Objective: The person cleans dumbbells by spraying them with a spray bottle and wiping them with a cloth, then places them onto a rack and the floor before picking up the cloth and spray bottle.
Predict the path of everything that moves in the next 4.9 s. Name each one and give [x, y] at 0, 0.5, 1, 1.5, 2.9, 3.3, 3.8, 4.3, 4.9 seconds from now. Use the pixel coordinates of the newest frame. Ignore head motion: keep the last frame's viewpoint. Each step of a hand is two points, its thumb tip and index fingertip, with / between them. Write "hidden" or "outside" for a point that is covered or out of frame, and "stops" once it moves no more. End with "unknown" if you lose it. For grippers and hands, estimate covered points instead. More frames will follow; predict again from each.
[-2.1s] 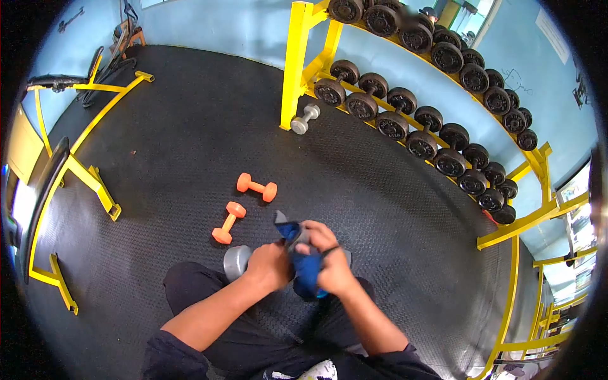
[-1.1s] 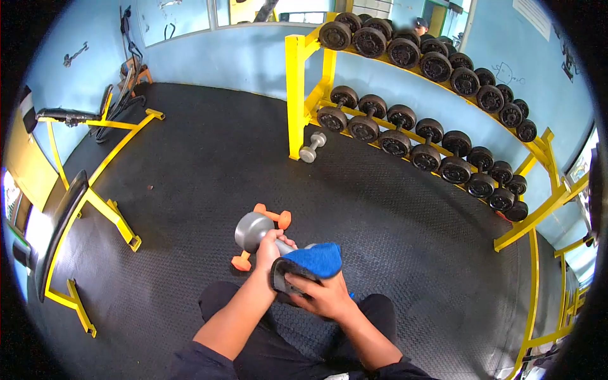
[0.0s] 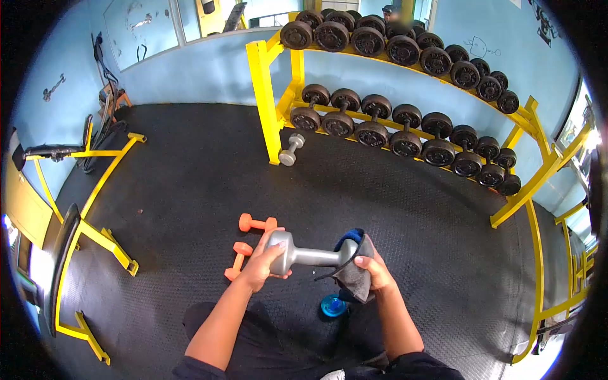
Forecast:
gray dumbbell: [312, 256] [322, 261] [300, 246] [307, 250] [314, 255] [289, 241] [317, 275] [337, 252] [312, 185]
blue and gray cloth: [354, 266] [339, 256] [337, 225] [349, 241] [331, 267] [301, 306] stops
left hand: [285, 246]/[283, 233] [317, 279]/[302, 243] [264, 244]/[268, 236] [271, 251]/[266, 229] [293, 257]/[281, 229] [252, 238]/[248, 221] [268, 220]/[288, 222] [293, 245]/[281, 240] [303, 266]/[275, 249]
right hand: [359, 256]/[352, 238] [317, 273]/[319, 252] [306, 249]/[300, 233] [300, 256]/[292, 243] [338, 293]/[336, 279] [328, 290]/[331, 265] [348, 328]/[339, 292] [342, 287]/[349, 259] [305, 201]/[312, 186]

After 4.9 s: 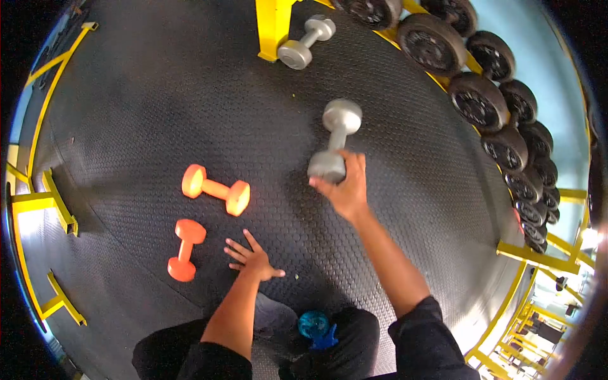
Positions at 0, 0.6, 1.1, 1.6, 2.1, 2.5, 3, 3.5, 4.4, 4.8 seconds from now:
gray dumbbell: [336, 141] [332, 52] stops
blue and gray cloth: [274, 315] [274, 315] [274, 315] [274, 315] [274, 315] [270, 311] [257, 321] outside outside outside
orange dumbbell: [185, 250] [185, 250] [185, 250] [185, 250] [185, 250] [195, 253] [201, 321] outside outside outside
left hand: [284, 274]/[243, 233] [284, 268]/[242, 236] [284, 270]/[242, 235] [285, 275]/[244, 234] [212, 269]/[201, 256] [201, 264]/[188, 250] [214, 334]/[207, 316] outside outside outside
right hand: [315, 183]/[338, 153] [308, 74]/[326, 53] [311, 84]/[337, 55] [316, 287]/[324, 270] outside/[310, 377] [245, 336]/[257, 318] [280, 333]/[278, 316] outside outside outside

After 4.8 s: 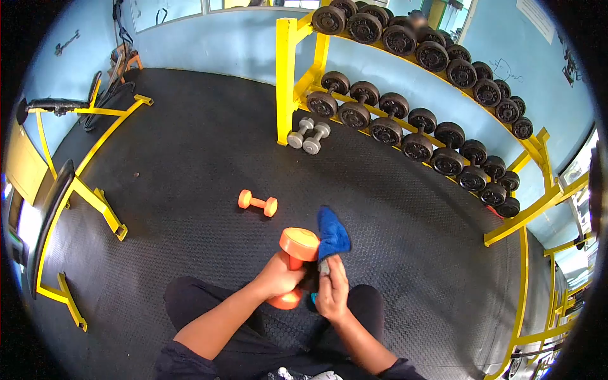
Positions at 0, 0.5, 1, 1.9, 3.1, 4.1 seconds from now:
blue and gray cloth: [330, 242] [323, 263] [309, 290] [341, 233] [312, 255] [326, 265]
orange dumbbell: [294, 267] [284, 238] [300, 240] [314, 247] [324, 234] [343, 247]
left hand: [304, 271]/[312, 255] [290, 225]/[294, 234] [310, 244]/[308, 232] [301, 237]/[299, 244] [292, 251]/[281, 225] [337, 289]/[315, 248]
right hand: [321, 274]/[324, 254] [291, 298]/[294, 277] [339, 239]/[323, 243] [339, 268]/[336, 248] [302, 274]/[299, 239] [335, 255]/[329, 249]

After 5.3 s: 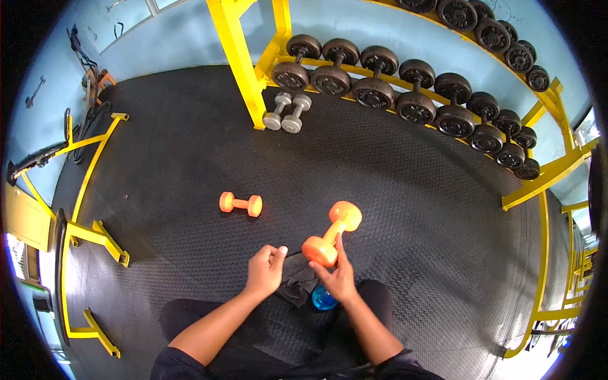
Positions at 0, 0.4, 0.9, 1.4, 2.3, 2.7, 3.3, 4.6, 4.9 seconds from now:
blue and gray cloth: [296, 279] [296, 279] [296, 279] [296, 279] [296, 279] [296, 279] [296, 279] [290, 286] [286, 292]
orange dumbbell: [333, 233] [340, 172] [313, 120] stops
orange dumbbell: [240, 203] [240, 203] [240, 203] [240, 203] [254, 203] [299, 231] [247, 251] [233, 256] [237, 254]
left hand: [285, 250]/[279, 262] [305, 230]/[269, 219] [306, 235]/[271, 222] [306, 235]/[271, 224] [295, 233]/[276, 233] [270, 225]/[268, 242] [234, 247]/[251, 251] [235, 263]/[229, 252] [238, 262]/[233, 252]
right hand: [311, 267]/[340, 235] [329, 197]/[335, 179] [306, 136]/[311, 123] [307, 131]/[310, 118] [260, 224]/[256, 208] [294, 269]/[300, 245] [258, 302]/[284, 252] [296, 270]/[299, 256] [291, 268]/[293, 264]

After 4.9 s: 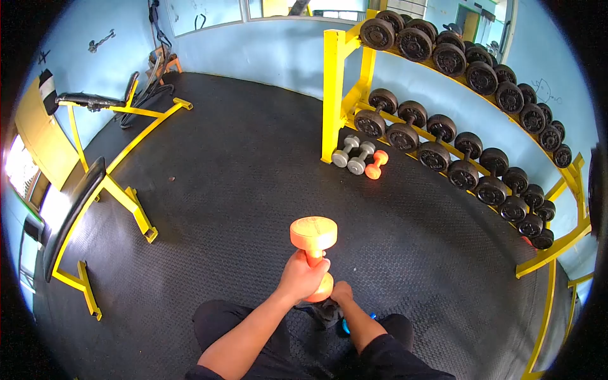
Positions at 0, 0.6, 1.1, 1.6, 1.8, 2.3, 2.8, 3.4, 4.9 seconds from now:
blue and gray cloth: [321, 312] [369, 248] [351, 290] [341, 276] [356, 269] [380, 286] [342, 295] [384, 290] [402, 258]
orange dumbbell: [314, 258] [334, 280] [324, 290] [334, 279] [334, 269] [319, 254] [322, 257] [373, 263] [363, 265]
left hand: [324, 263]/[320, 254] [340, 298]/[341, 282] [339, 297]/[336, 291] [353, 287]/[349, 276] [352, 271]/[353, 267] [322, 240]/[326, 248] [337, 263]/[332, 255] [342, 285]/[327, 269] [369, 279]/[355, 248]
right hand: [335, 290]/[336, 287] [359, 281]/[373, 268] [347, 275]/[348, 267] [349, 277]/[355, 253] [365, 273]/[369, 253] [380, 333]/[391, 307] [368, 264]/[354, 262] [405, 286]/[419, 262] [376, 282]/[369, 250]

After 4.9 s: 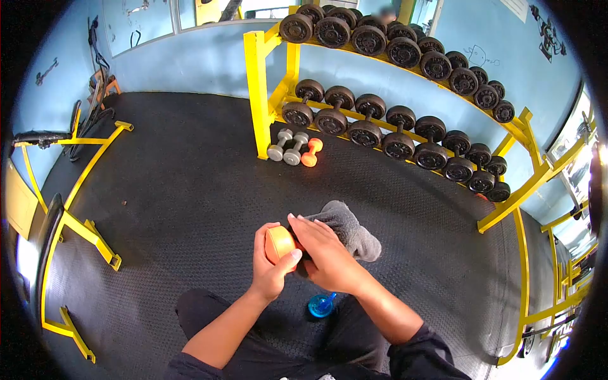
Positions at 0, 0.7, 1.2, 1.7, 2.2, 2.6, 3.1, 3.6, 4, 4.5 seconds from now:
blue and gray cloth: [342, 233] [317, 234] [299, 266] [302, 284] [290, 286] stops
orange dumbbell: [296, 243] [289, 231] [308, 227] [308, 233] [322, 237] [335, 223] [328, 181] [324, 156] [318, 153] hidden
left hand: [297, 252]/[280, 227] [283, 250]/[268, 221] [251, 223]/[280, 226] [298, 240]/[275, 225] [326, 265]/[314, 243] [298, 255]/[290, 244] [304, 278]/[273, 263] [304, 277]/[274, 267] [303, 279]/[275, 265] [305, 279]/[273, 259]
right hand: [307, 255]/[290, 225] [305, 271]/[300, 235] [311, 254]/[307, 237] [305, 260]/[296, 248] [331, 243]/[311, 246] [333, 234]/[327, 235] [326, 190]/[328, 191] [320, 158]/[328, 160] [316, 173]/[325, 167] [316, 297]/[344, 285]

